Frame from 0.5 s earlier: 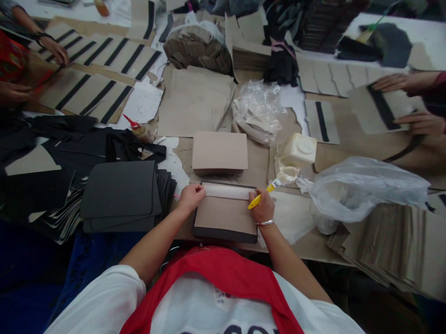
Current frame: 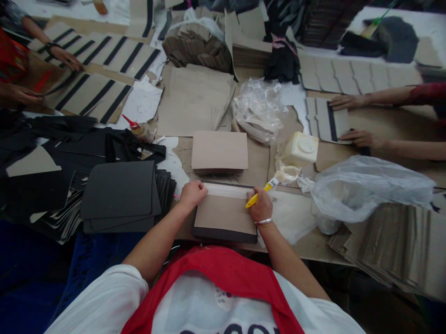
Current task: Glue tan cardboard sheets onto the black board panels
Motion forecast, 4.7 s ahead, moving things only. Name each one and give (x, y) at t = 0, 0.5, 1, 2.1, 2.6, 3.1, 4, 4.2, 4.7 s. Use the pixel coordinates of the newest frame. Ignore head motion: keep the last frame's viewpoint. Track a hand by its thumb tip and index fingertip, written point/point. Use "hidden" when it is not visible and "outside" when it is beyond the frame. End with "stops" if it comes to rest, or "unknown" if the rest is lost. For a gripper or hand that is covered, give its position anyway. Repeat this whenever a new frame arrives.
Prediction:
yellow-handled glue brush: (261, 194) (260, 193) (245, 202) (237, 207) (222, 207) (258, 218) (323, 195) (305, 180) (316, 188)
black board panel: (119, 189) (119, 189) (119, 189) (119, 189) (129, 188) (130, 198) (225, 214) stops
left hand: (203, 189)/(203, 192) (203, 188)/(202, 190) (230, 212)/(230, 193) (181, 213)/(177, 219) (99, 190)/(88, 190) (72, 210)/(68, 195) (207, 223)/(195, 205) (209, 225)/(198, 205) (203, 206)/(199, 193)
right hand: (249, 193)/(252, 189) (250, 193)/(255, 188) (243, 210)/(237, 204) (235, 218)/(226, 210) (214, 214)/(210, 207) (242, 218)/(245, 207) (320, 189)/(310, 188) (300, 178)/(297, 177) (309, 184)/(307, 182)

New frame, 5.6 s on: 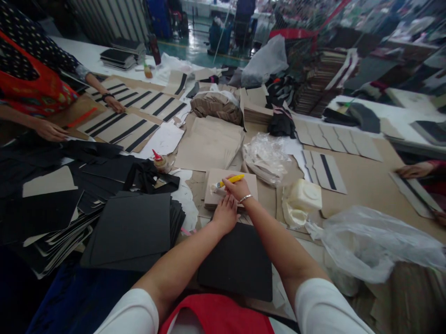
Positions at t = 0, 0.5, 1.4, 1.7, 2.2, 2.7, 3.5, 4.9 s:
yellow-handled glue brush: (231, 181) (270, 180) (285, 216) (316, 237) (305, 277) (282, 267) (279, 265) (267, 247)
tan cardboard sheet: (231, 187) (231, 187) (236, 184) (254, 202) (247, 257) (235, 253) stops
left hand: (239, 215)/(236, 201) (236, 206)/(237, 200) (241, 212)/(232, 208) (235, 223)/(222, 210) (213, 268)/(210, 272) (204, 264)/(201, 270) (208, 266)/(201, 270) (214, 264)/(229, 252)
right hand: (222, 179)/(223, 182) (263, 177)/(264, 180) (272, 214)/(275, 210) (296, 233)/(303, 229) (289, 274)/(291, 270) (270, 265)/(272, 261) (269, 261)/(270, 258) (264, 260)/(257, 250)

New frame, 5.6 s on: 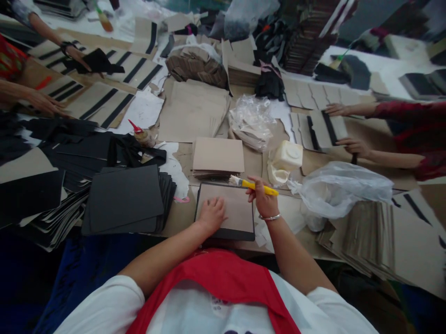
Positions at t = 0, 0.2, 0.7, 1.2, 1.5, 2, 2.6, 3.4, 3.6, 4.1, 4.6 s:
yellow-handled glue brush: (254, 186) (228, 187) (274, 198) (265, 220) (280, 219) (272, 197) (258, 192) (249, 199) (236, 196) (195, 194) (178, 186)
white translucent strip: hidden hidden hidden hidden (270, 209) (235, 197) (227, 190) (223, 191) stops
black board panel: (126, 197) (126, 197) (126, 197) (126, 197) (126, 197) (126, 197) (126, 197) (126, 197) (126, 197) (133, 193) (136, 199)
left hand: (226, 216)/(226, 202) (225, 216)/(228, 208) (224, 217)/(229, 209) (228, 217)/(231, 210) (245, 222)/(247, 203) (221, 201)/(217, 203) (208, 188)/(204, 194) (196, 207)/(192, 197) (169, 207)/(167, 207) (108, 200)/(90, 198) (106, 204)/(101, 204)
right hand: (252, 181)/(246, 180) (221, 183)/(221, 186) (269, 193)/(267, 195) (260, 224)/(258, 221) (270, 217)/(270, 213) (262, 197)/(265, 194) (247, 193)/(250, 189) (244, 205)/(239, 198) (232, 204)/(226, 197) (186, 203)/(183, 196) (173, 193)/(174, 188)

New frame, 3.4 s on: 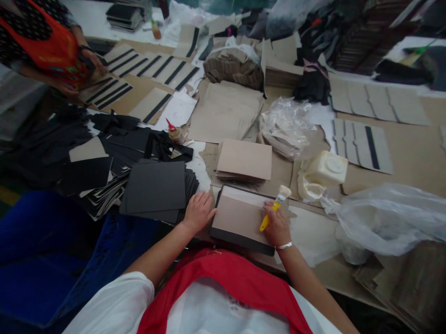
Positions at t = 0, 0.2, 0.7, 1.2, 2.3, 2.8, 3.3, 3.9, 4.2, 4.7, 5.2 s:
yellow-handled glue brush: (273, 210) (259, 205) (217, 195) (202, 185) (258, 156) (256, 141) (287, 170) (303, 182) (288, 179) (288, 177) (274, 168)
black board panel: (156, 186) (156, 186) (161, 184) (164, 191) (248, 222) stops
tan cardboard sheet: (245, 159) (245, 159) (245, 159) (245, 159) (245, 159) (245, 159) (245, 159) (245, 159) (245, 159) (246, 158) (227, 127)
left hand: (216, 208)/(213, 198) (191, 204)/(190, 203) (142, 188)/(129, 183) (140, 191)/(136, 190) (261, 191)/(260, 176) (259, 186)/(256, 174) (254, 175)/(255, 171) (254, 175)/(251, 173) (255, 181)/(256, 171) (254, 179)/(252, 171) (223, 138)/(221, 135)
right hand: (266, 215)/(262, 207) (253, 212)/(248, 204) (208, 203)/(205, 195) (196, 190)/(198, 186) (251, 151)/(250, 153) (252, 138)/(251, 141) (283, 165)/(280, 169) (297, 176)/(293, 172) (281, 181)/(280, 176) (282, 180)/(280, 175) (266, 173)/(268, 167)

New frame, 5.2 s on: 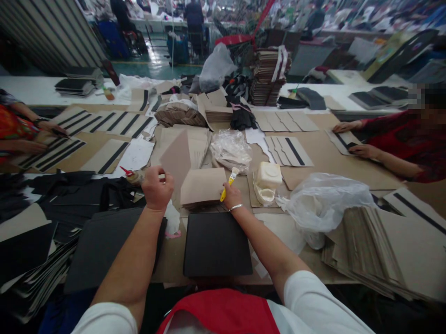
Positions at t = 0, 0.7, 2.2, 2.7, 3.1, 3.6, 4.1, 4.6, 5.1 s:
yellow-handled glue brush: (228, 186) (268, 224) (248, 235) (247, 233) (256, 227) (223, 219) (291, 233) (269, 226) (275, 233)
tan cardboard sheet: (174, 164) (224, 222) (213, 240) stops
left hand: (169, 175)/(167, 173) (188, 229)/(191, 231) (190, 239)/(187, 247) (189, 240)/(186, 245) (195, 244)/(203, 237) (205, 249)/(205, 239) (208, 250)/(208, 241) (208, 250)/(208, 241) (235, 248)/(226, 222)
right hand: (222, 193)/(223, 187) (257, 223)/(261, 220) (242, 236)/(243, 233) (240, 236)/(241, 232) (248, 225)/(250, 214) (218, 217)/(218, 219) (283, 227)/(279, 220) (268, 227)/(264, 223) (260, 233)/(266, 227)

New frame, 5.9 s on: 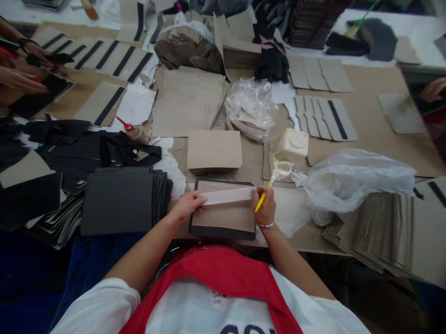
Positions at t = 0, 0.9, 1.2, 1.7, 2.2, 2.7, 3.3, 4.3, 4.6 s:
yellow-handled glue brush: (265, 194) (256, 190) (247, 191) (238, 191) (226, 193) (210, 207) (268, 206) (212, 212) (216, 193)
white translucent strip: (226, 196) (224, 189) (224, 187) (224, 187) (224, 187) (224, 187) hidden hidden hidden
black board panel: (117, 202) (117, 202) (117, 202) (117, 202) (129, 199) (98, 209) (225, 211) (218, 215) (218, 215)
left hand: (209, 199)/(206, 201) (204, 187)/(198, 191) (227, 208)/(229, 192) (130, 194)/(122, 188) (102, 197)/(84, 198) (53, 210)/(50, 206) (200, 202)/(196, 206) (226, 239)/(229, 229) (226, 239)/(229, 230)
right hand: (255, 191)/(258, 189) (248, 189)/(252, 185) (240, 197)/(237, 191) (234, 201)/(228, 192) (224, 201)/(215, 193) (201, 218)/(196, 210) (257, 205)/(261, 203) (203, 216)/(204, 217) (209, 193)/(210, 194)

